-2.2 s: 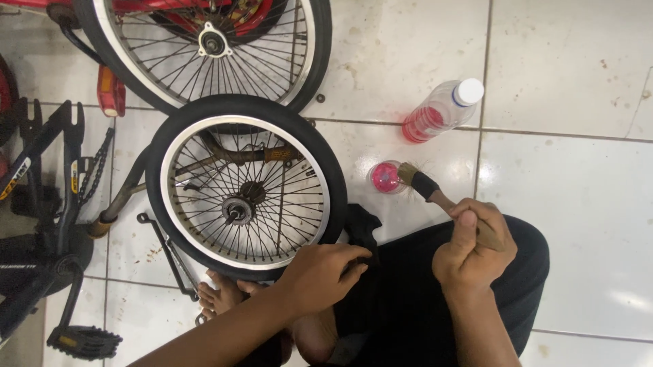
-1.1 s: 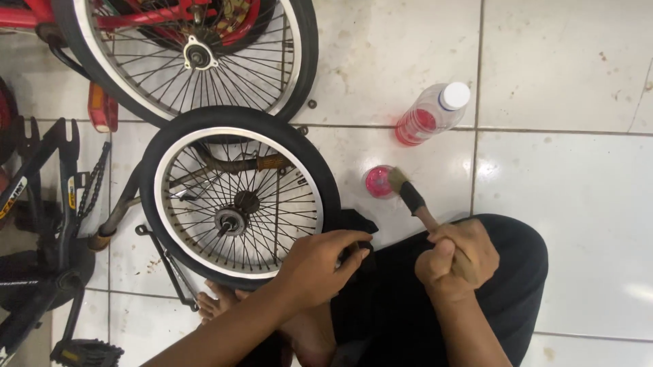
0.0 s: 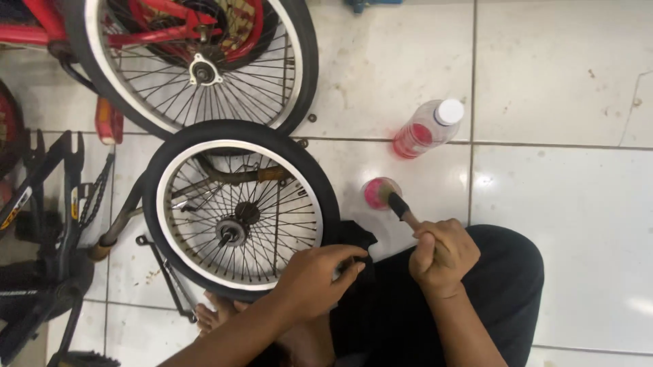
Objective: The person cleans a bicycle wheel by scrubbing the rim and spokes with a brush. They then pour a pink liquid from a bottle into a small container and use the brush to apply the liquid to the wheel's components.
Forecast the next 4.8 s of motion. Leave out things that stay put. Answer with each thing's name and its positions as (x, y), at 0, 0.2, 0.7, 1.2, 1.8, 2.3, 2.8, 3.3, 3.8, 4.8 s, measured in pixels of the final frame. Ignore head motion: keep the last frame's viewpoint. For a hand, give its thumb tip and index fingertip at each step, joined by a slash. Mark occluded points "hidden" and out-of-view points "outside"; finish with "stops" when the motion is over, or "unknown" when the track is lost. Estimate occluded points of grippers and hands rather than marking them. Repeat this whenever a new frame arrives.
wooden-handled paintbrush: (411, 219) (422, 222) (355, 238) (335, 251) (329, 245) (329, 247) (339, 253) (338, 261) (327, 271) (332, 264)
left hand: (360, 266)/(367, 255) (359, 264)/(364, 251) (328, 291)/(333, 278) (286, 334)/(290, 305) (195, 274)/(190, 265) (187, 258)/(161, 240) (199, 267)/(170, 249) (219, 285)/(171, 262) (265, 332)/(272, 293) (255, 324)/(264, 301)
right hand: (430, 232)/(417, 235) (439, 247)/(426, 244) (370, 262)/(360, 252) (350, 272)/(345, 264) (336, 264)/(332, 256) (342, 263)/(338, 256) (350, 267)/(345, 261) (353, 276)/(349, 273) (337, 284)/(335, 279) (341, 265)/(341, 268)

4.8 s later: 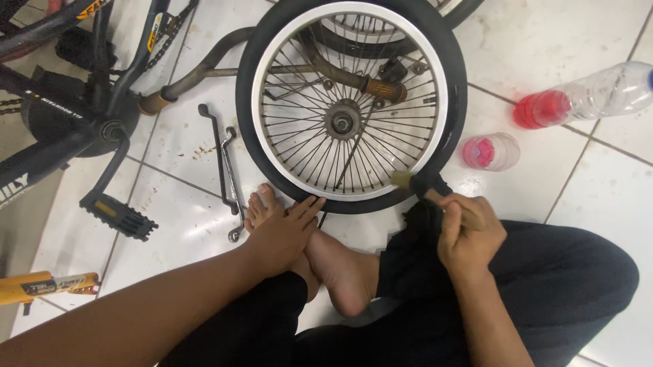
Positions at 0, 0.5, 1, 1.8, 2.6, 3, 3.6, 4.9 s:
wooden-handled paintbrush: (436, 198) (428, 203) (407, 208) (448, 199) (403, 214) (430, 202) (451, 195) (410, 203)
right hand: (453, 201)/(441, 206) (435, 203)/(427, 205) (414, 211)/(407, 213) (461, 203)/(448, 206) (408, 214)/(402, 216) (449, 210)/(435, 212) (458, 203)/(450, 206) (416, 205)/(412, 211)

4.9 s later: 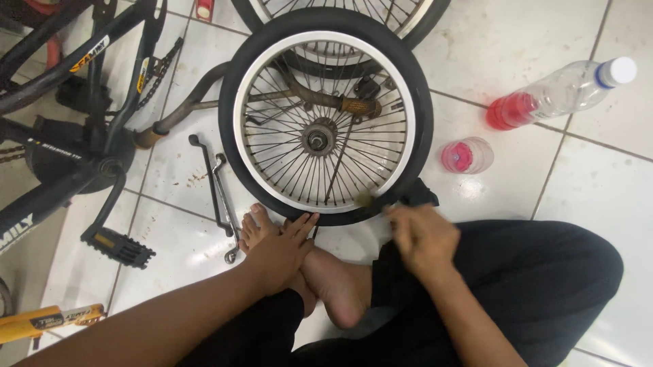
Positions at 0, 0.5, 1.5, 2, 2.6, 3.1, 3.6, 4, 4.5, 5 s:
wooden-handled paintbrush: (391, 212) (387, 217) (425, 195) (435, 192) (433, 193) (431, 193) (427, 179) (434, 180) (425, 178) (427, 169)
left hand: (294, 258)/(308, 241) (286, 255)/(302, 238) (293, 261)/(309, 239) (294, 269)/(309, 248) (292, 273)/(313, 245) (289, 262)/(309, 244) (290, 265)/(311, 241) (292, 265)/(313, 240) stops
right hand: (395, 214)/(393, 220) (391, 219)/(394, 223) (436, 206)/(426, 201) (448, 205)/(435, 203) (437, 212)/(427, 209) (433, 208)/(424, 199) (431, 200)/(420, 197) (443, 202)/(433, 200) (434, 205)/(424, 201) (431, 191)/(422, 187)

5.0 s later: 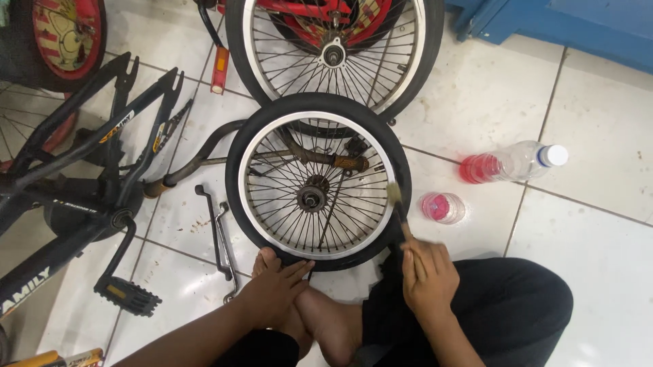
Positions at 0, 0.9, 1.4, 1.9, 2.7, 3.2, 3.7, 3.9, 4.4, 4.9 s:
wooden-handled paintbrush: (406, 229) (395, 263) (397, 264) (368, 198) (360, 170) (397, 199) (349, 152) (324, 145) (263, 162) (275, 159)
left hand: (290, 302)/(305, 285) (290, 299)/(306, 282) (292, 304)/(309, 280) (296, 301)/(309, 282) (297, 303)/(308, 285) (303, 320)/(308, 283) (296, 306)/(309, 283) (296, 306)/(310, 282) (310, 288)/(320, 268) (306, 310)/(313, 286)
right hand: (410, 249)/(403, 245) (401, 282)/(393, 279) (408, 284)/(397, 281) (373, 222)/(365, 208) (361, 194)/(356, 186) (400, 222)/(394, 216) (348, 165)/(342, 160) (319, 164)/(313, 156) (256, 184)/(259, 179) (269, 181)/(273, 175)

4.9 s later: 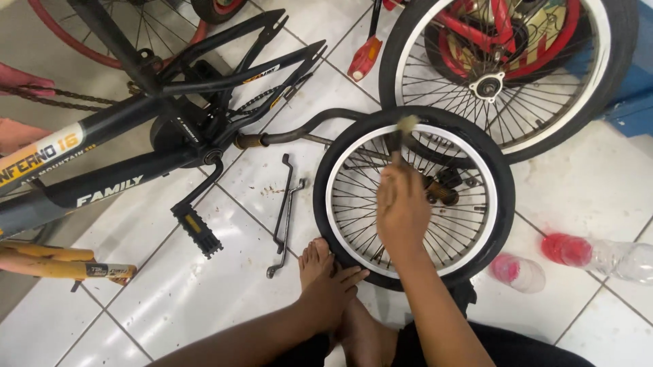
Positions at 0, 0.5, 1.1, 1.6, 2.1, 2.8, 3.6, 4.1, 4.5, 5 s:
wooden-handled paintbrush: (395, 160) (353, 177) (351, 186) (345, 201) (338, 245) (339, 224) (340, 192) (341, 211) (341, 243) (339, 240)
left hand: (339, 311)/(352, 291) (354, 287)/(369, 274) (353, 287)/(369, 273) (354, 282)/(357, 269) (353, 279)/(354, 266) (353, 279)/(357, 263) (355, 284)/(357, 265) (353, 281)/(357, 273) (354, 282)/(353, 272) (350, 298)/(359, 273)
right hand: (381, 178)/(384, 174) (351, 198)/(348, 195) (353, 204)/(347, 201) (342, 225)/(337, 217) (341, 257)/(338, 257) (346, 242)/(339, 241) (341, 212)/(337, 211) (343, 230)/(337, 229) (348, 254)/(342, 257) (344, 254)/(338, 254)

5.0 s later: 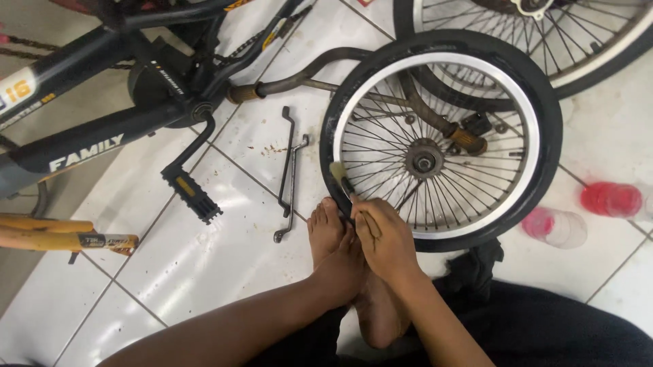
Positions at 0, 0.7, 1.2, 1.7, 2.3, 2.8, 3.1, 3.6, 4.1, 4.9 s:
wooden-handled paintbrush: (354, 200) (391, 237) (393, 242) (454, 272) (461, 271) (447, 280) (417, 259) (487, 269) (473, 276) (480, 253)
left hand: (367, 262)/(376, 236) (359, 278)/(368, 255) (363, 234)/(360, 224) (370, 246)/(365, 221) (367, 255)/(370, 237) (377, 246)/(370, 230) (371, 254)/(377, 237) (364, 262)/(367, 251) (353, 279)/(365, 250) (360, 264)/(365, 248)
right hand: (361, 215)/(354, 215) (396, 252)/(390, 256) (395, 260)/(389, 258) (459, 289)/(449, 287) (467, 291)/(452, 292) (451, 308)/(441, 301) (422, 281)/(414, 267) (486, 296)/(473, 290) (470, 300)/(461, 296) (492, 282)/(471, 275)

